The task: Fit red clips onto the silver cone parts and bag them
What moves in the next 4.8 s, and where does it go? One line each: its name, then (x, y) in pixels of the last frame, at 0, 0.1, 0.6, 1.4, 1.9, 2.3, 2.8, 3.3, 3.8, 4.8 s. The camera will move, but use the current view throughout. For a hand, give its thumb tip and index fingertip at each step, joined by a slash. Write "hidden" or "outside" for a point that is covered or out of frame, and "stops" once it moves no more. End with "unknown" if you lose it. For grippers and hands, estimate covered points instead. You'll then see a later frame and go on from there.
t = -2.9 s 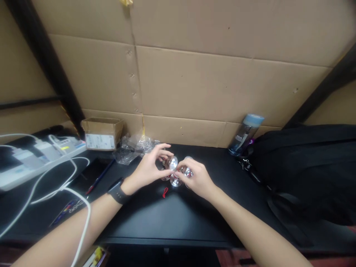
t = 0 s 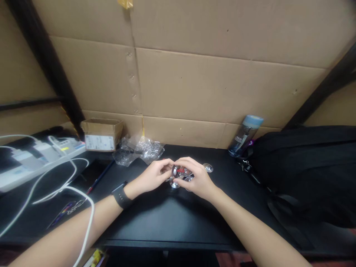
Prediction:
silver cone part: (175, 171) (175, 171) (201, 153) (208, 165) (208, 166) (208, 167) (207, 168) (207, 168) hidden hidden
silver cone part: hidden hidden (187, 169) (187, 169) (187, 169) (185, 165) (180, 171) (175, 177) (197, 155) hidden
red clip: (180, 171) (180, 170) (155, 164) (148, 169) hidden hidden hidden hidden hidden hidden
red clip: hidden hidden hidden hidden hidden (184, 168) (181, 171) (177, 175) (155, 162) (150, 171)
left hand: (175, 172)/(176, 172) (175, 172)/(176, 173) (151, 164)/(150, 166) (149, 168)/(147, 170) (153, 167)/(152, 169) (172, 175)/(175, 173) (178, 178)/(177, 181) (174, 179)/(177, 178) (153, 164)/(151, 166) (152, 164)/(147, 167)
right hand: (175, 180)/(173, 166) (177, 179)/(174, 165) (201, 160)/(198, 147) (208, 173)/(203, 164) (193, 167)/(188, 163) (186, 166)/(181, 161) (176, 181)/(171, 177) (175, 186)/(169, 170) (197, 159)/(193, 148) (197, 187)/(192, 177)

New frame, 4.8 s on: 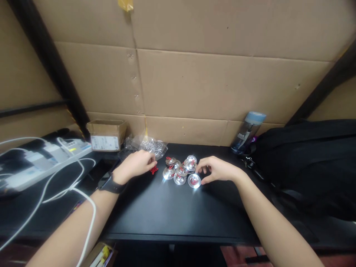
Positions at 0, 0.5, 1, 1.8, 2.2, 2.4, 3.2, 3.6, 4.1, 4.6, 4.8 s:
silver cone part: (194, 181) (194, 180) (194, 181) (183, 169) (180, 167) (180, 167) (181, 171) (187, 165) (211, 159) (211, 163) (210, 163)
red clip: (194, 181) (193, 181) (194, 182) (184, 162) (183, 165) (182, 166) (174, 165) (171, 164) (154, 169) (155, 171) (155, 171)
left hand: (156, 163)/(152, 166) (170, 173)/(168, 177) (172, 176)/(170, 179) (183, 175)/(184, 176) (183, 173)/(181, 175) (182, 172)/(179, 175) (180, 171)/(178, 175) (170, 166)/(169, 168) (154, 164)/(149, 168) stops
right hand: (201, 184)/(196, 174) (198, 188)/(189, 176) (198, 189)/(193, 178) (185, 171)/(187, 173) (183, 177)/(186, 177) (182, 177)/(185, 177) (179, 182)/(178, 166) (185, 173)/(185, 159) (209, 164)/(207, 156) (210, 169)/(207, 159) (211, 169)/(207, 159)

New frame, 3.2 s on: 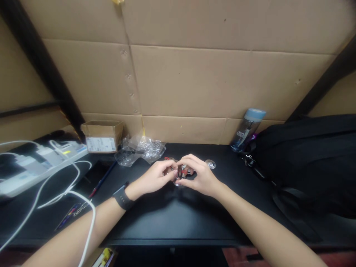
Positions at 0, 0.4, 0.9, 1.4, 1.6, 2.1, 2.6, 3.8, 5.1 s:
silver cone part: (180, 172) (185, 165) (211, 158) (210, 162) (210, 162) (210, 162) hidden (210, 165) (210, 165)
silver cone part: hidden hidden (189, 166) (189, 166) (189, 166) (189, 166) (189, 166) (181, 170) (202, 152)
red clip: (172, 165) (168, 165) (152, 170) (153, 172) (153, 172) (153, 172) hidden hidden hidden
red clip: hidden hidden hidden hidden hidden hidden hidden (183, 168) (156, 167)
left hand: (178, 172)/(177, 175) (168, 166)/(167, 169) (152, 165)/(147, 169) (154, 167)/(146, 172) (154, 166)/(147, 171) (158, 165)/(152, 171) (159, 167)/(154, 171) (180, 172)/(180, 176) (156, 164)/(157, 166)
right hand: (178, 183)/(176, 167) (183, 174)/(183, 159) (208, 163)/(207, 155) (210, 168)/(207, 158) (210, 168)/(206, 158) (211, 168)/(205, 160) (191, 173)/(187, 163) (183, 182)/(177, 165) (200, 158)/(200, 149)

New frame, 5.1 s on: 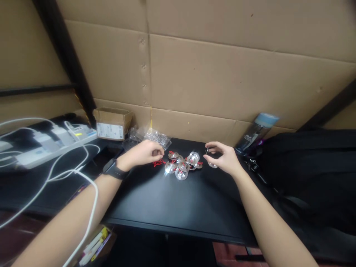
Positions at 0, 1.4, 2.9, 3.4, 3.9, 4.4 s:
silver cone part: (207, 151) (213, 151) (213, 162) (213, 161) hidden hidden
left hand: (161, 156)/(162, 158) (163, 151)/(164, 152) (157, 156)/(162, 159) (159, 157)/(163, 160) (162, 160)/(166, 163) (165, 162)/(169, 166)
right hand: (205, 156)/(206, 147) (209, 156)/(208, 148) (213, 169)/(208, 161) (210, 165)/(205, 157) (192, 162)/(188, 163) (193, 160)/(189, 162)

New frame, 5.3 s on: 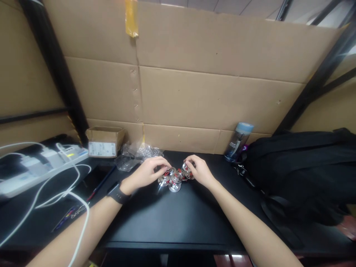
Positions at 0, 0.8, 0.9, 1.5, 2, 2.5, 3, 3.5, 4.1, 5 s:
silver cone part: (187, 166) (185, 168) (186, 168) (180, 171) (175, 173) (175, 172) (176, 171) (176, 171) (194, 159) (203, 166)
red clip: (185, 162) (181, 167) (181, 168) (179, 169) (178, 172) (177, 169) (175, 166) (176, 167) (152, 173) (152, 175)
left hand: (167, 168)/(172, 169) (172, 170)/(173, 171) (173, 170)/(173, 172) (176, 177)/(177, 179) (175, 177)/(176, 179) (175, 174)/(176, 177) (173, 171)/(173, 172) (173, 170)/(176, 171) (150, 172)/(151, 174) (153, 175)/(152, 177)
right hand: (187, 162)/(185, 164) (182, 164)/(181, 167) (183, 162)/(182, 167) (182, 166)/(181, 167) (178, 174)/(180, 172) (177, 172)/(178, 173) (179, 175)/(175, 173) (178, 176)/(175, 175) (193, 164)/(191, 156) (202, 172)/(197, 162)

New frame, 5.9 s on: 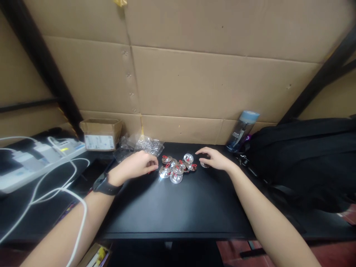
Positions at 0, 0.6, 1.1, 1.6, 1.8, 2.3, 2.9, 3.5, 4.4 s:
silver cone part: (189, 159) (189, 156) (177, 160) (176, 166) (175, 167) (178, 164) (179, 159) (199, 155) (205, 161)
red clip: (188, 159) (189, 156) (182, 155) (180, 166) (178, 166) (174, 162) (176, 160) (153, 165) (151, 168)
left hand: (157, 167)/(156, 170) (165, 166)/(166, 169) (178, 163)/(179, 164) (176, 164)/(174, 170) (174, 164)/(172, 170) (172, 162)/(173, 166) (175, 159)/(174, 164) (150, 161)/(147, 166) (147, 168)/(144, 172)
right hand: (200, 161)/(195, 156) (192, 155)/(189, 153) (182, 165)/(177, 166) (175, 174)/(174, 158) (175, 174)/(174, 159) (177, 172)/(176, 158) (179, 163)/(179, 154) (198, 160)/(198, 153) (207, 168)/(203, 160)

